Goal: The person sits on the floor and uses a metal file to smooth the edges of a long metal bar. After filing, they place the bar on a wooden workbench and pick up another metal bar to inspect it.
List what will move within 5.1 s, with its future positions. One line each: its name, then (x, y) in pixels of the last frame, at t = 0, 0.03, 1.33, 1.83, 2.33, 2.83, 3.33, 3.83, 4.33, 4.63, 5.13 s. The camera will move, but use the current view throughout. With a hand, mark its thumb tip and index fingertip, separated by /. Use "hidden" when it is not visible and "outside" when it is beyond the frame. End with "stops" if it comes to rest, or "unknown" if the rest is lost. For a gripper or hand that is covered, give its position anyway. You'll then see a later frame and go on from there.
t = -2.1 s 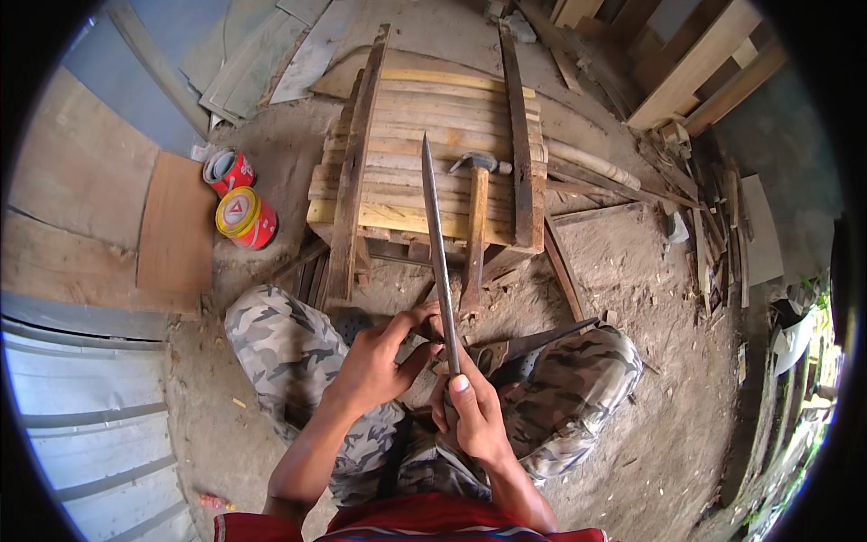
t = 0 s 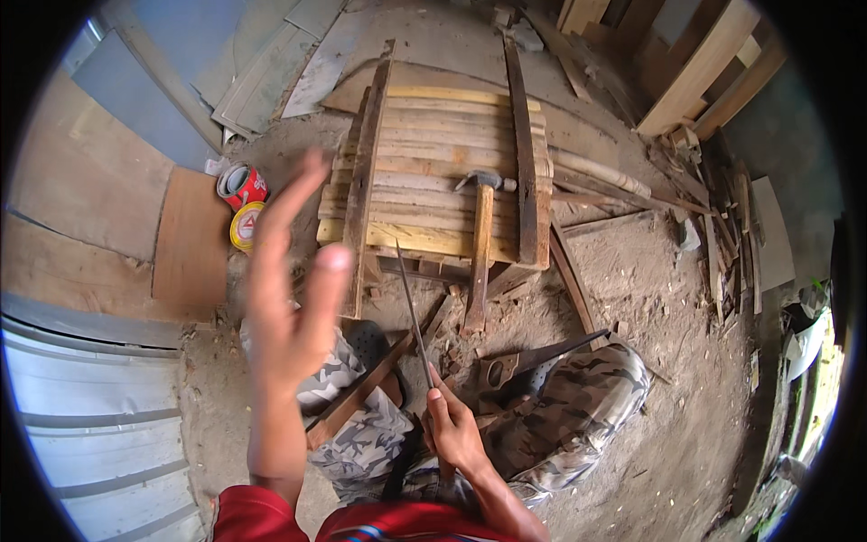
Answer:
long machete knife: (419, 339) (415, 341) (457, 300) (409, 317) (370, 320) (419, 300) (415, 310) (412, 305) (428, 291) (407, 302) (423, 287)
brown wooden stick: (363, 389) (363, 389) (411, 356) (416, 348) (411, 344) (408, 341) (409, 340) (409, 335) (410, 328) stops
left hand: (378, 243)/(367, 164) (333, 269)/(322, 211) (416, 373)/(404, 336) (401, 352)/(397, 335) (379, 348)/(381, 352) (394, 338)/(394, 340) (403, 335)/(397, 346) (406, 330)/(400, 343) (400, 321)/(395, 333) stops
right hand: (428, 391)/(427, 370) (427, 393)/(425, 371) (434, 378)/(446, 341) (413, 408)/(426, 351) (420, 417)/(425, 363) (440, 411)/(435, 364) (439, 401)/(432, 361) (437, 394)/(432, 357) (445, 396)/(439, 354) (426, 393)/(426, 354) (434, 398)/(432, 355)

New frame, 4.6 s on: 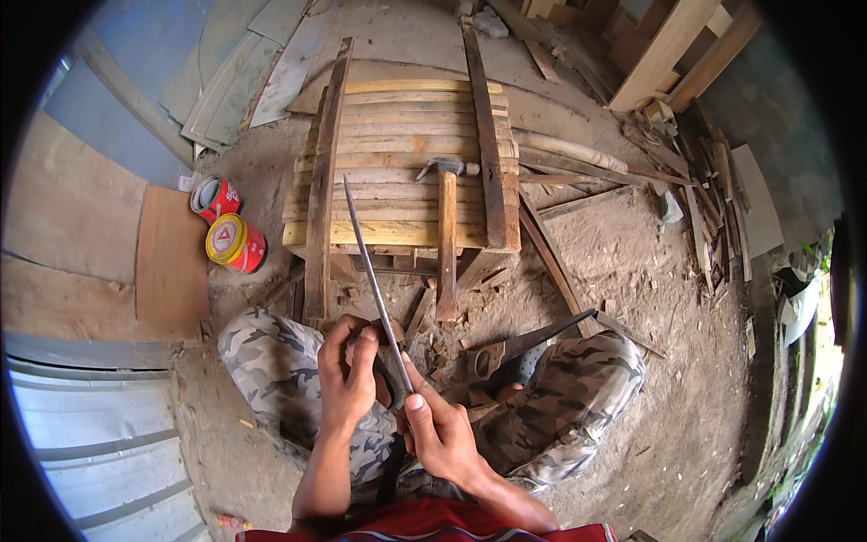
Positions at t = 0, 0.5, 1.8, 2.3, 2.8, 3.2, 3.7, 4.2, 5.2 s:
long machete knife: (381, 306) (395, 289) (383, 299) (391, 296) (384, 294) (390, 296) (384, 296) stops

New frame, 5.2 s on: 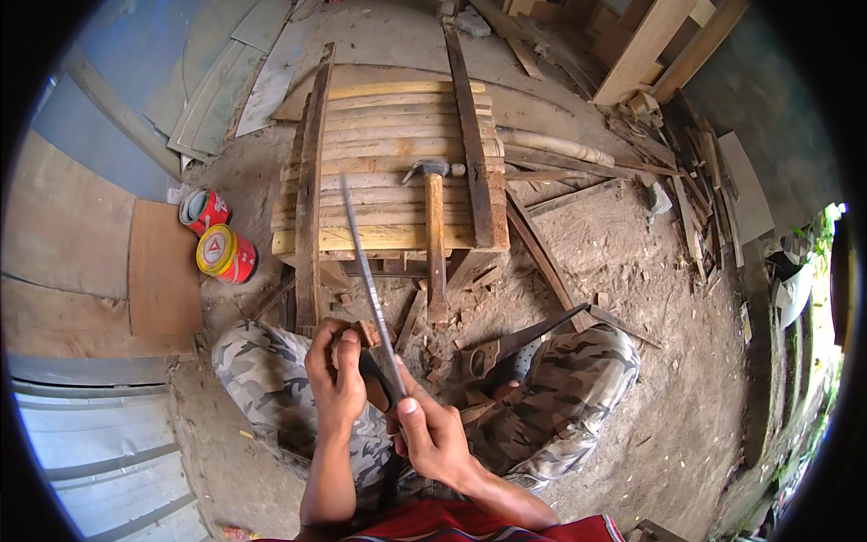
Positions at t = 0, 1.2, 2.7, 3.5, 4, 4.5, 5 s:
long machete knife: (375, 305) (376, 298) (397, 286) (359, 310) (367, 329) (369, 309) (363, 340)

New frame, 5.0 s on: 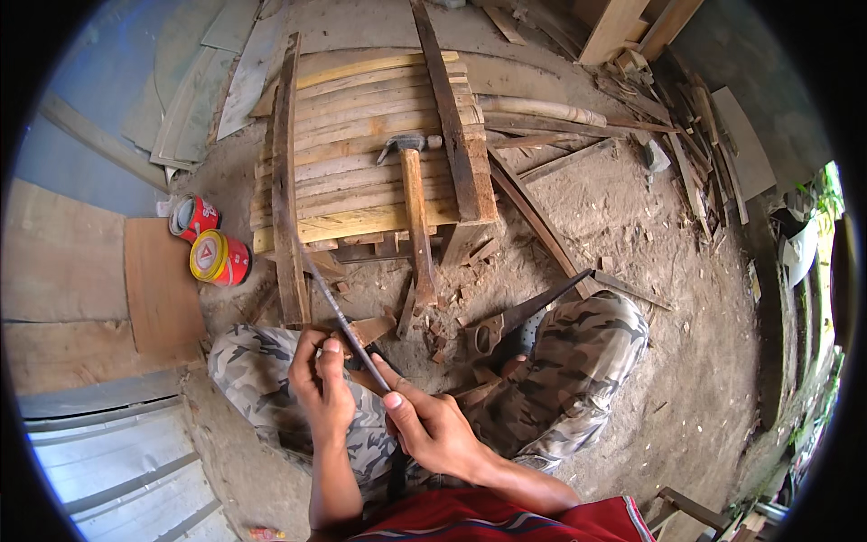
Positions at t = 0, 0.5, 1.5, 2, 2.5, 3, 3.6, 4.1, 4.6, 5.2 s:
long machete knife: (349, 332) (339, 312) (346, 296) (344, 306) (347, 314) (400, 289) (396, 297) (401, 306) (417, 318) (434, 321)
brown wooden stick: (368, 331) (368, 331) (367, 332) (369, 336) (369, 336) (365, 338) (378, 373) (382, 379) (398, 381) (405, 372)
left hand: (329, 340)/(338, 345) (330, 339)/(334, 344) (338, 343)/(343, 344) (337, 345)/(345, 348) (342, 344)/(347, 347) (337, 347)/(342, 350) (372, 401)/(375, 367) (382, 414)/(373, 380) (410, 443)/(394, 408) (432, 437)/(414, 411)
right hand: (392, 399)/(385, 357) (390, 396)/(384, 353) (399, 398)/(387, 357) (399, 394)/(387, 357) (398, 395)/(392, 356) (418, 381)/(416, 342) (388, 400)/(393, 361) (384, 418)/(395, 383) (412, 436)/(411, 394) (432, 434)/(430, 394)

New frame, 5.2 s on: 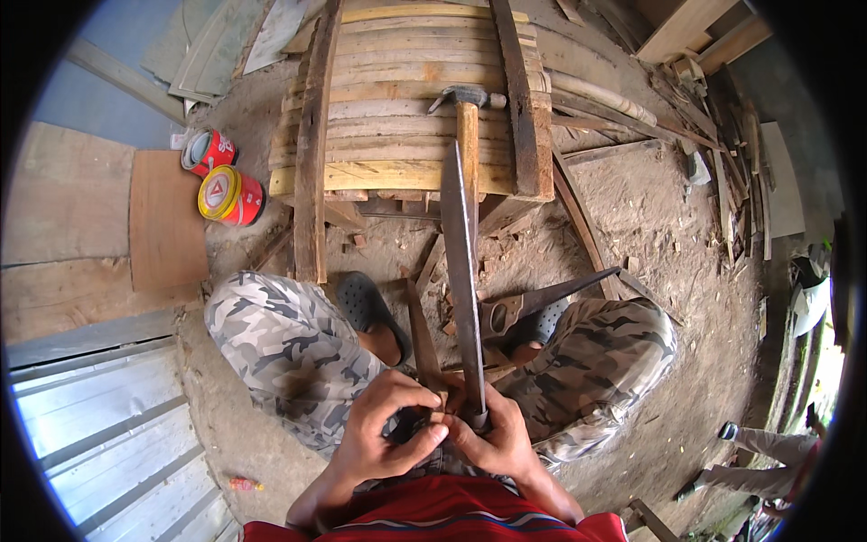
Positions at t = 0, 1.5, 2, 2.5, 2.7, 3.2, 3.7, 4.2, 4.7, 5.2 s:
long machete knife: (465, 298) (368, 331) (454, 372) (446, 359) (429, 317) (421, 273) (392, 284) (396, 275) (381, 292) (400, 277)
brown wooden stick: (425, 352) (421, 343) (422, 350) (422, 357) (422, 357) (404, 333) (412, 329) (407, 336) (404, 326) (402, 335)
left hand: (445, 428)/(432, 399) (393, 376)/(388, 359) (567, 313)/(622, 183) (568, 316)/(649, 226) (381, 247)/(366, 185) (389, 346)/(379, 345) stops
right hand: (444, 423)/(447, 379) (439, 437)/(438, 380) (455, 396)/(448, 353) (451, 390)/(449, 354) (440, 393)/(442, 351) (445, 408)/(439, 353) (438, 407)/(428, 354) (441, 399)/(426, 348) (433, 405)/(422, 353) (442, 410)/(433, 352)

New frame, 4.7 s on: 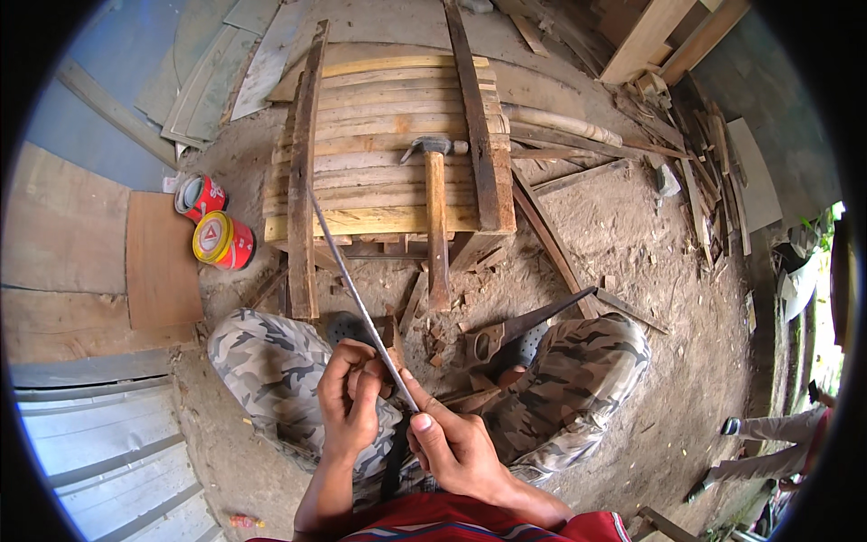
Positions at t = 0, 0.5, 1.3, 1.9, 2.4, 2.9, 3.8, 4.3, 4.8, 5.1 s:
long machete knife: (368, 322) (384, 309) (391, 302) (378, 303) (377, 322) (367, 346) (359, 325) (360, 321) (370, 332) (368, 338)
left hand: (376, 364)/(375, 367) (375, 364)/(373, 368) (373, 363)/(369, 367) (363, 365)/(367, 366) (362, 371)/(360, 372) stops

